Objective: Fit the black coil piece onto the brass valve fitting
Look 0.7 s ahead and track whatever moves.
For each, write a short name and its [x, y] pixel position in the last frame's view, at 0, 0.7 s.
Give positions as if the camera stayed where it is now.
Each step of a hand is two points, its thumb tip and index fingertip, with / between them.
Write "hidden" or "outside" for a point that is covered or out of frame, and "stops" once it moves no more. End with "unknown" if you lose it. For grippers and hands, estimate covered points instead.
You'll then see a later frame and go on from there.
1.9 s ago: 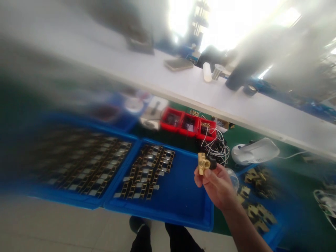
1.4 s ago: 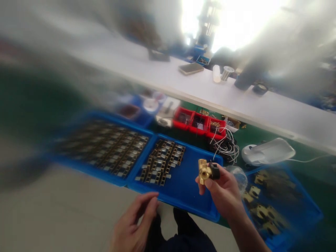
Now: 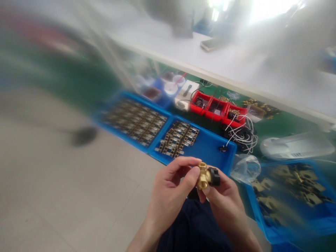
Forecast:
brass valve with black coil: [207, 176] [202, 186]
left hand: [198, 167]/[200, 164] [191, 180]/[196, 174]
right hand: [203, 185]/[199, 174] [197, 191]/[200, 176]

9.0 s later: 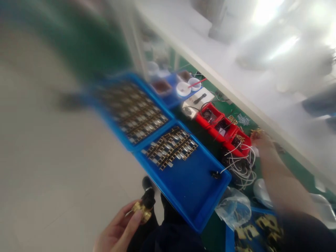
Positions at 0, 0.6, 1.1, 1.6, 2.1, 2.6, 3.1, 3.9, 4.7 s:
brass valve with black coil: hidden [152, 201] [171, 208] outside outside outside outside outside outside

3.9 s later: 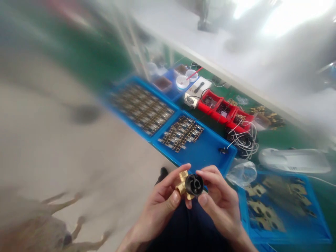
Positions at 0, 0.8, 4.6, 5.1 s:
brass valve with black coil: [189, 185] [197, 181] [206, 154] [206, 154]
left hand: [179, 191]/[188, 166] [195, 182]/[196, 169] [194, 148]/[194, 148] [194, 149]/[194, 148]
right hand: [200, 197]/[199, 175] [202, 187]/[202, 172] unknown

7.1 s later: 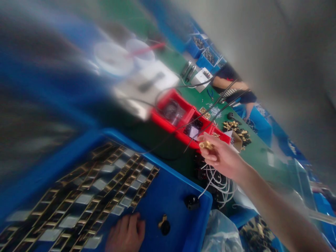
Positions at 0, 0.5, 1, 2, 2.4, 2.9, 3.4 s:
bare brass valve fitting: [206, 146] [201, 144] [202, 144] [206, 144] [206, 145] [207, 146] [217, 151]
right hand: [204, 137]/[200, 141] [203, 138]/[198, 143] [202, 138]/[196, 144] [206, 140]/[200, 142] [207, 140]/[201, 144] [208, 141]/[201, 146] [216, 143]/[216, 155]

